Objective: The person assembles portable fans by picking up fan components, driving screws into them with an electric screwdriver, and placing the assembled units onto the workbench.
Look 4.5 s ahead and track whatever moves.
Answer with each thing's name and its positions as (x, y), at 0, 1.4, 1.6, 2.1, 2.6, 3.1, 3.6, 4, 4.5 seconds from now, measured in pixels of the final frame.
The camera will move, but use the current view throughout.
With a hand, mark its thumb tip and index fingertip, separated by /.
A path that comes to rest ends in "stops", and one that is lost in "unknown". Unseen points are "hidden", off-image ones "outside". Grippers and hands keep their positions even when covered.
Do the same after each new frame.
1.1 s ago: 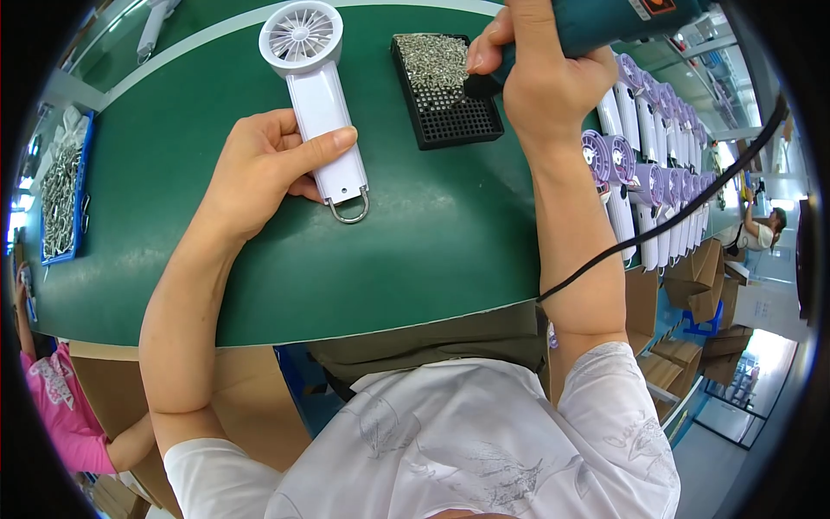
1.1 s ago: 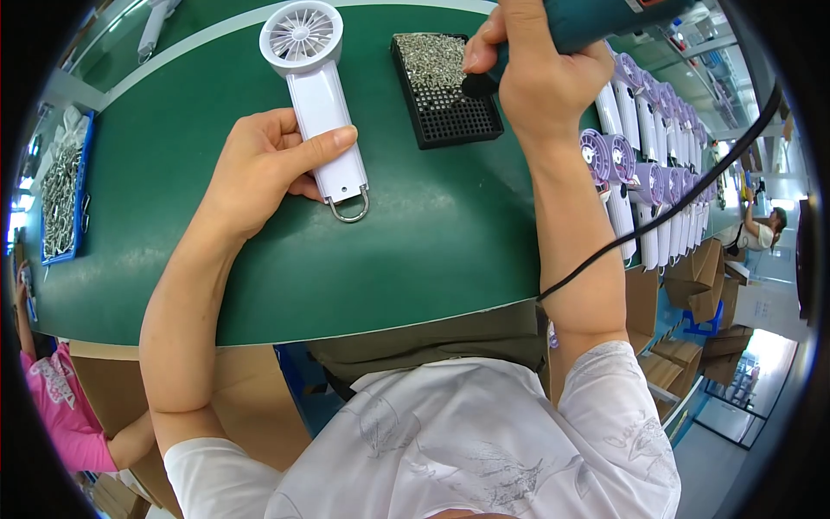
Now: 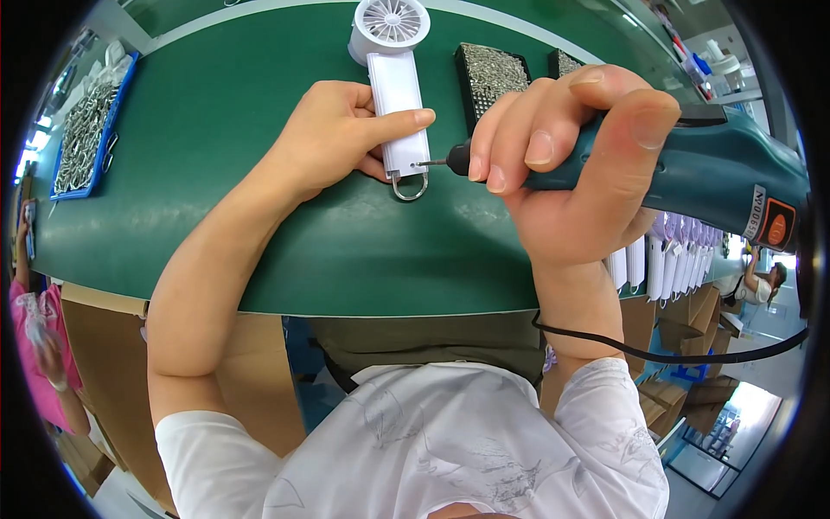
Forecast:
white and purple handheld fan: (396, 80) (377, 72) (385, 99) (410, 208) (438, 226) (445, 236) (458, 233) stops
teal electric screwdriver: (674, 169) (716, 181) (602, 74) (476, 98) (490, 100) (580, 89) (660, 74) (642, 67) (630, 60)
left hand: (431, 117)/(407, 127) (407, 127)/(372, 114) (370, 161)/(328, 143) (408, 263)/(366, 244) (413, 223)/(455, 138) (427, 230)/(459, 152) (440, 228)/(467, 148) (441, 228)/(466, 148) (433, 225)/(469, 146)
right hand: (692, 148)/(558, 61) (652, 122)/(629, 79) (533, 71)/(522, 73) (454, 146)/(478, 160) (457, 149)/(482, 168) (526, 84)/(524, 106) (632, 15)/(599, 39) (608, 6)/(580, 40) (578, 3)/(566, 32)

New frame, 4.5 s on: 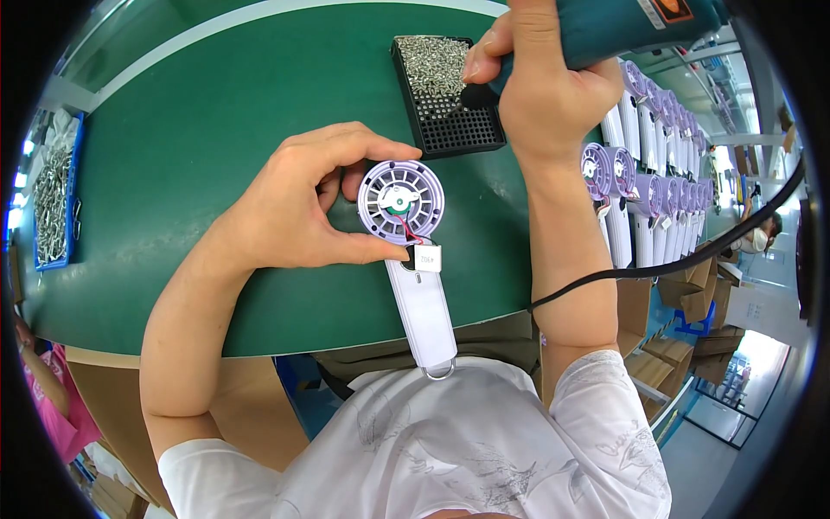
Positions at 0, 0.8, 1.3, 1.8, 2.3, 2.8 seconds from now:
white and purple handheld fan: (411, 256) (414, 254) (413, 256) (416, 268) (417, 279) (417, 253)
teal electric screwdriver: (590, 31) (669, 140) (676, 186) (565, 154) (504, 138) (677, 24)
left hand: (387, 248)/(411, 157) (394, 243)/(414, 155) (398, 245)/(414, 159) (406, 241)/(404, 176) (402, 241)/(424, 149) (395, 244)/(414, 156)
right hand: outside/(505, 6) (778, 122)/outside (742, 167)/(495, 47) (354, 188)/(380, 149) (296, 244)/(326, 203) outside

